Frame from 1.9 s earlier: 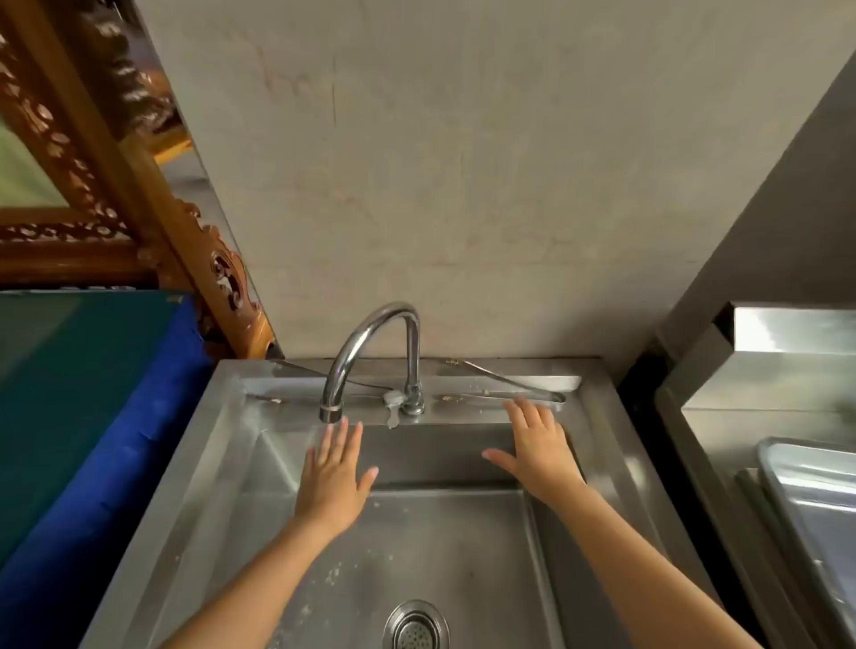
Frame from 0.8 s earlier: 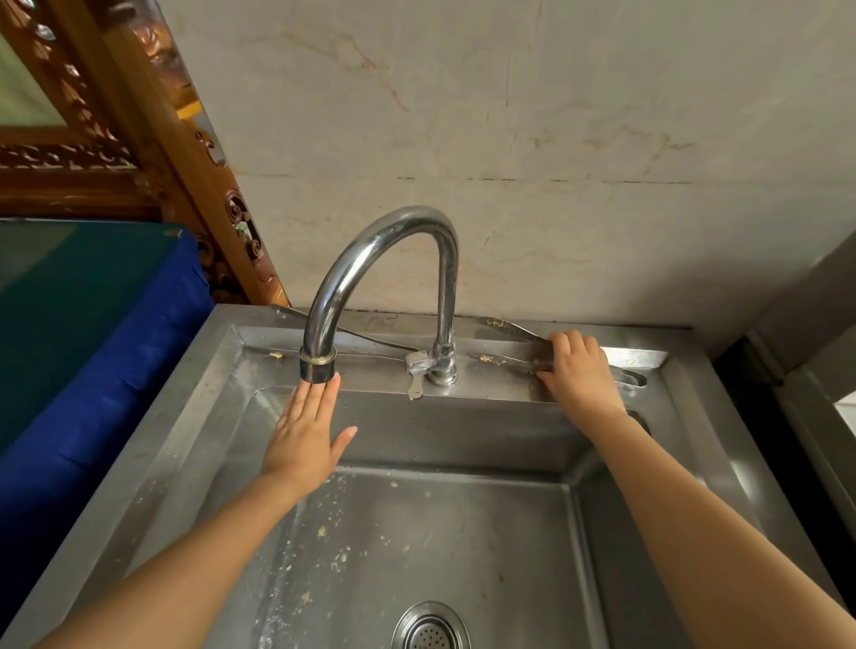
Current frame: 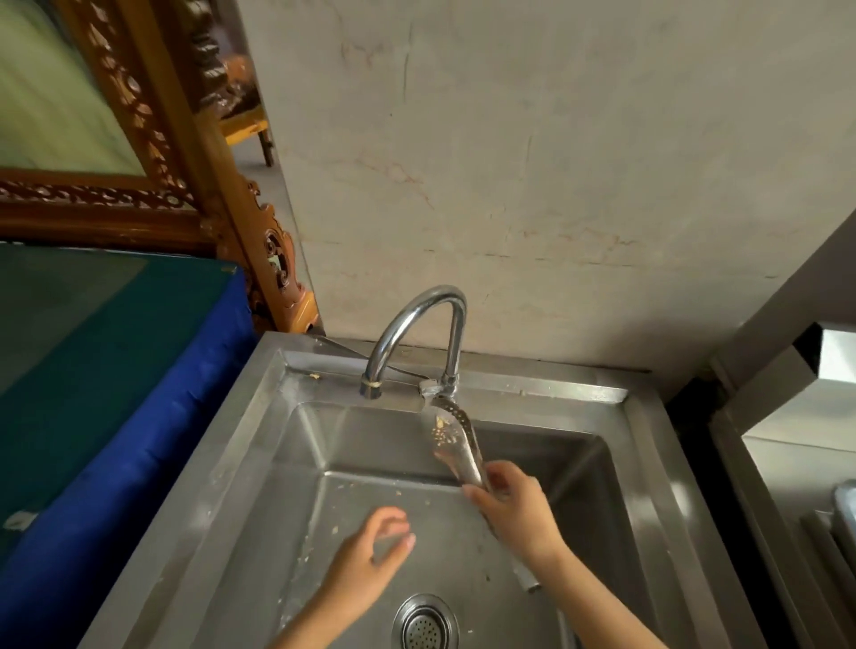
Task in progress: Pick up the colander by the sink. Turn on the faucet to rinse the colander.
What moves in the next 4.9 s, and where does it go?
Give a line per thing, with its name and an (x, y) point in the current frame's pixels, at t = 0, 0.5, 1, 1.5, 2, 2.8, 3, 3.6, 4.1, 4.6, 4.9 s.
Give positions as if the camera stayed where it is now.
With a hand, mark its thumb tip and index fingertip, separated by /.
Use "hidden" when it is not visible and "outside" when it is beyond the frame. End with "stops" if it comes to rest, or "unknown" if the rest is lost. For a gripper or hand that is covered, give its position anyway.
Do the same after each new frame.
perforated steel tongs: (481, 491) (353, 519) (347, 503) (366, 512) (368, 518) (368, 518) (367, 512) (369, 511) (367, 509) (358, 508) (348, 505)
left hand: (409, 544)/(409, 529) (363, 536)/(373, 520) (359, 517)/(364, 533) (377, 522)/(381, 543) (379, 529)/(383, 548) (380, 529)/(384, 548) (380, 519)/(381, 540) (380, 523)/(378, 493) (374, 521)/(393, 545) (364, 519)/(382, 551) (350, 522)/(367, 551)
right hand: (464, 488)/(475, 482) (337, 505)/(362, 536) (426, 413)/(437, 383) (433, 404)/(429, 395) (437, 407)/(429, 399) (438, 403)/(430, 400) (440, 403)/(429, 400) (419, 407)/(422, 386) (374, 430)/(385, 429) (368, 401)/(384, 425) (354, 444)/(354, 414)

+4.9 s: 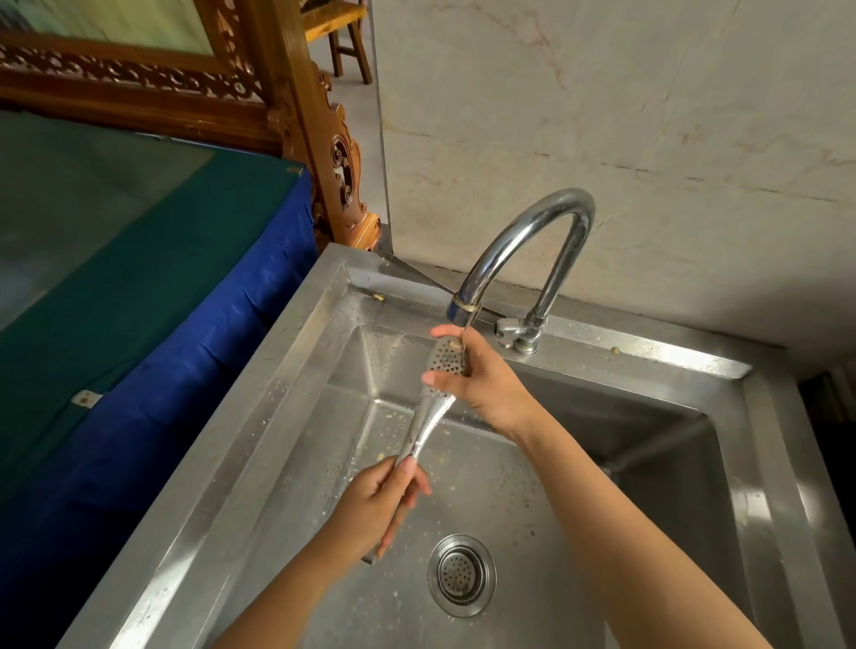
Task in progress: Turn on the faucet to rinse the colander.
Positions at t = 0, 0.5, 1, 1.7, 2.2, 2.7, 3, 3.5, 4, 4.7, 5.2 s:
perforated steel tongs: (413, 444) (417, 439) (420, 425) (421, 411) (426, 419) (415, 426) (421, 427) (421, 426) (402, 400) (434, 426) (432, 431)
left hand: (410, 461)/(427, 494) (415, 452)/(430, 488) (417, 437)/(427, 478) (422, 417)/(426, 464) (428, 430)/(429, 482) (420, 444)/(413, 488) (434, 458)/(415, 482) (441, 462)/(417, 468) (406, 448)/(405, 401) (447, 444)/(451, 458) (434, 448)/(442, 479)
right hand: (423, 378)/(426, 344) (464, 322)/(457, 338) (436, 338)/(439, 340) (422, 352)/(436, 361) (417, 359)/(436, 341) (519, 328)/(499, 338) (484, 332)/(482, 332) (493, 341)/(476, 363) (459, 322)/(456, 344) (468, 354)/(460, 335) (444, 346)/(451, 329)

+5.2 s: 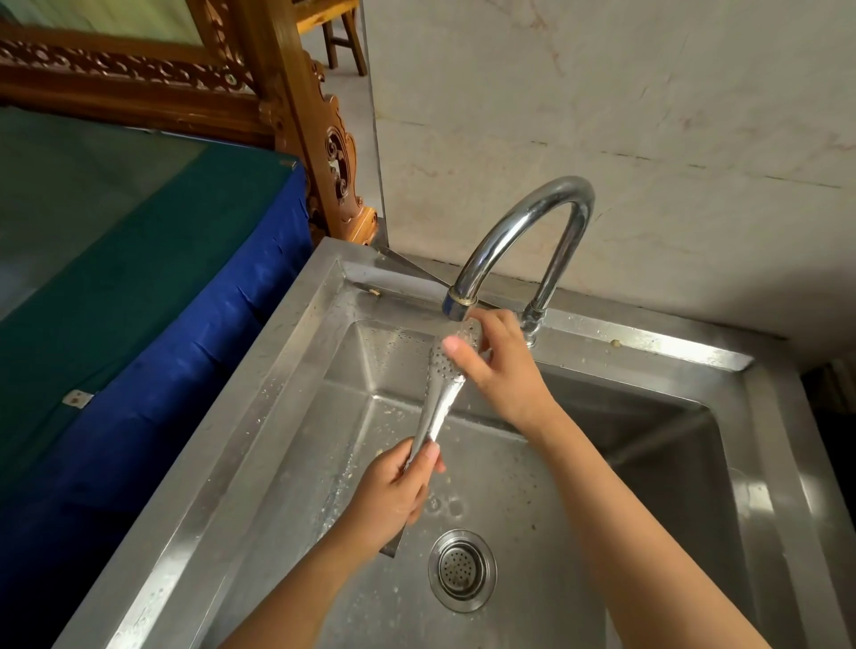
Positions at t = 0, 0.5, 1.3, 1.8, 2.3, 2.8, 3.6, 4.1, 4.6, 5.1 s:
perforated steel tongs: (429, 428) (413, 427) (407, 423) (408, 436) (379, 421) (380, 417) (389, 396) (377, 403) (384, 395) (419, 430)
left hand: (432, 445)/(440, 476) (417, 444)/(422, 474) (412, 434)/(415, 469) (414, 446)/(408, 485) (394, 440)/(390, 467) (391, 453)/(386, 463) (368, 479)/(387, 393) (348, 477)/(378, 399) (395, 422)/(398, 384) (426, 428)/(454, 464)
right hand: (440, 341)/(447, 323) (441, 342)/(445, 337) (443, 332)/(452, 322) (467, 318)/(464, 326) (474, 353)/(464, 366) (446, 318)/(438, 335) (421, 362)/(435, 314) (446, 328)/(446, 353) (449, 286)/(440, 317) (459, 299)/(456, 329)

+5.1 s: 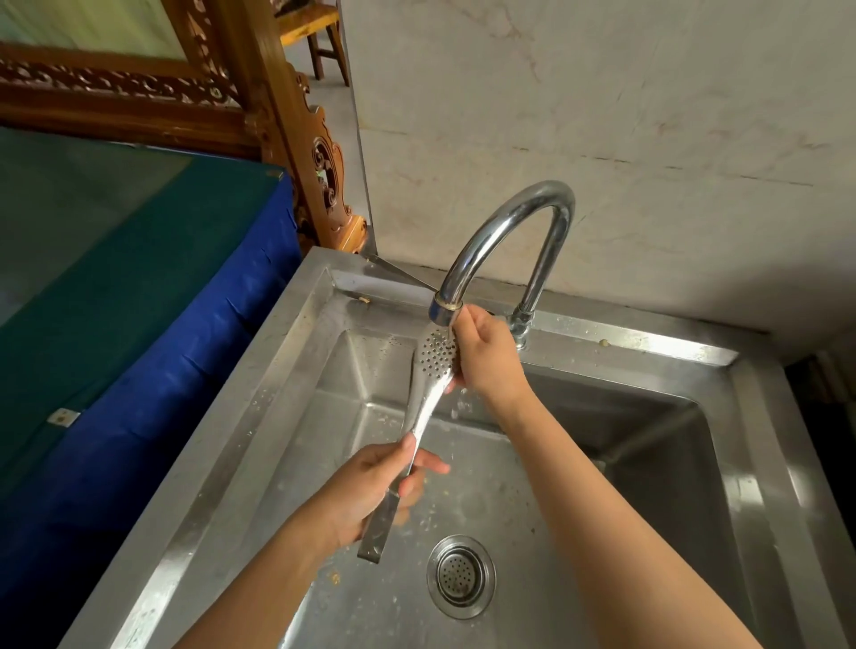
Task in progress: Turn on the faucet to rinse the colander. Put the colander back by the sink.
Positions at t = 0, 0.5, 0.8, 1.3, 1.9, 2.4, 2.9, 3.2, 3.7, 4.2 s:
perforated steel tongs: (411, 436) (423, 433) (422, 420) (442, 397) (411, 423) (432, 353) (338, 370) (344, 460) (359, 524) (357, 521)
left hand: (417, 434)/(447, 469) (423, 423)/(453, 467) (422, 417)/(441, 466) (441, 377)/(459, 414) (413, 408)/(411, 464) (444, 333)/(446, 334) (355, 353)/(348, 347) (369, 453)/(333, 424) (370, 532)/(346, 507) (382, 534)/(352, 521)
right hand: (447, 304)/(444, 334) (453, 304)/(439, 316) (429, 342)/(437, 321) (432, 355)/(441, 300) (479, 282)/(485, 297) (476, 339)/(463, 349) (426, 320)/(411, 366) (425, 336)/(410, 347) (433, 347)/(426, 381) (433, 403)/(427, 426)

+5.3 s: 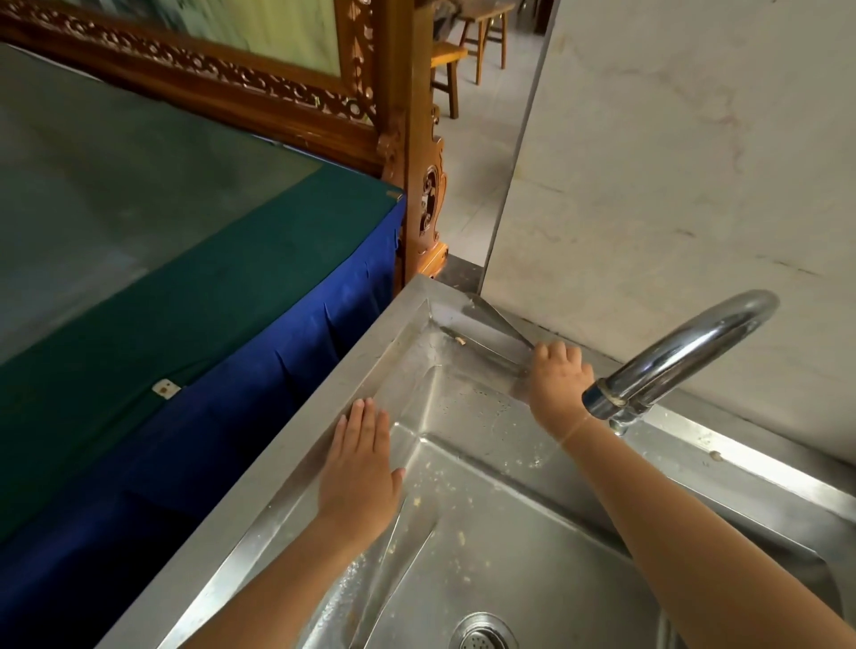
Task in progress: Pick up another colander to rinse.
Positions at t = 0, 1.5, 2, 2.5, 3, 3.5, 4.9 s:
perforated steel tongs: (523, 359) (578, 563) (603, 575) (596, 600) (596, 592) (600, 555) (573, 579)
left hand: (406, 452)/(382, 393) (552, 478)/(550, 463) (528, 425)/(549, 454) (555, 450)/(554, 459) (560, 428)/(562, 452) (572, 406)/(570, 439) (466, 394)/(477, 377)
right hand: (531, 373)/(538, 349) (579, 578)/(568, 552) (597, 583)/(588, 542) (590, 610)/(581, 576) (585, 602)/(580, 564) (581, 565)/(602, 513) (581, 586)/(570, 620)

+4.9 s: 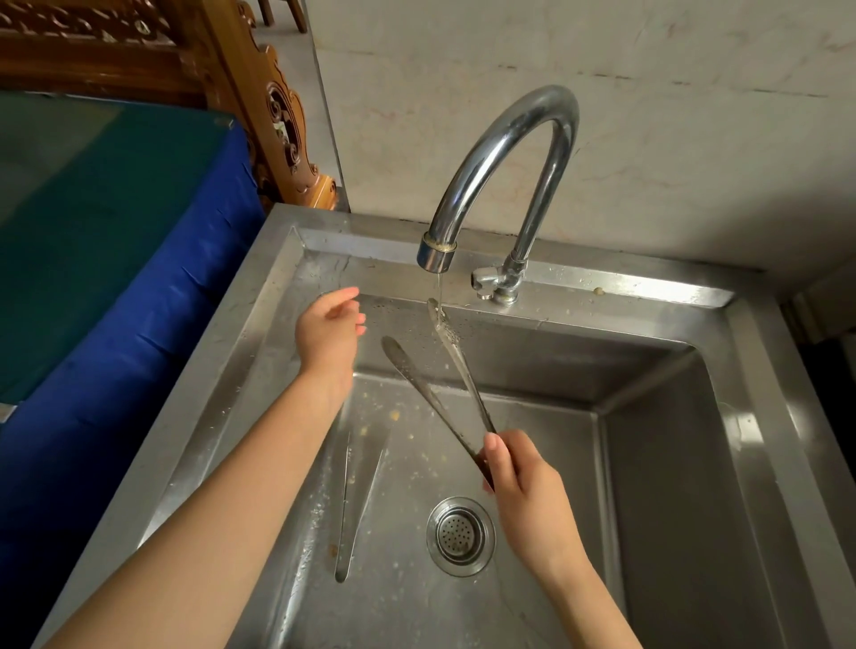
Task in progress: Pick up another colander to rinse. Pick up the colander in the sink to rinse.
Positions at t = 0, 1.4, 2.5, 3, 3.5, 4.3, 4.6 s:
perforated steel tongs: (356, 500) (356, 500) (356, 500) (356, 500) (356, 500) (358, 505) (380, 486)
perforated steel tongs: (479, 435) (512, 451) (504, 438) (480, 435) (404, 389) (328, 395) (323, 405)
left hand: (352, 309)/(359, 290) (439, 326)/(453, 334) (432, 297)/(433, 302) (430, 379)/(471, 388) (416, 359)/(414, 358) (352, 376)/(342, 360) (348, 384)/(337, 368)
right hand: (489, 438)/(486, 469) (507, 467)/(511, 464) (488, 476)/(508, 476) (483, 445)/(476, 456) (455, 456)/(438, 491) (355, 502)/(371, 495) (374, 484)/(385, 484)

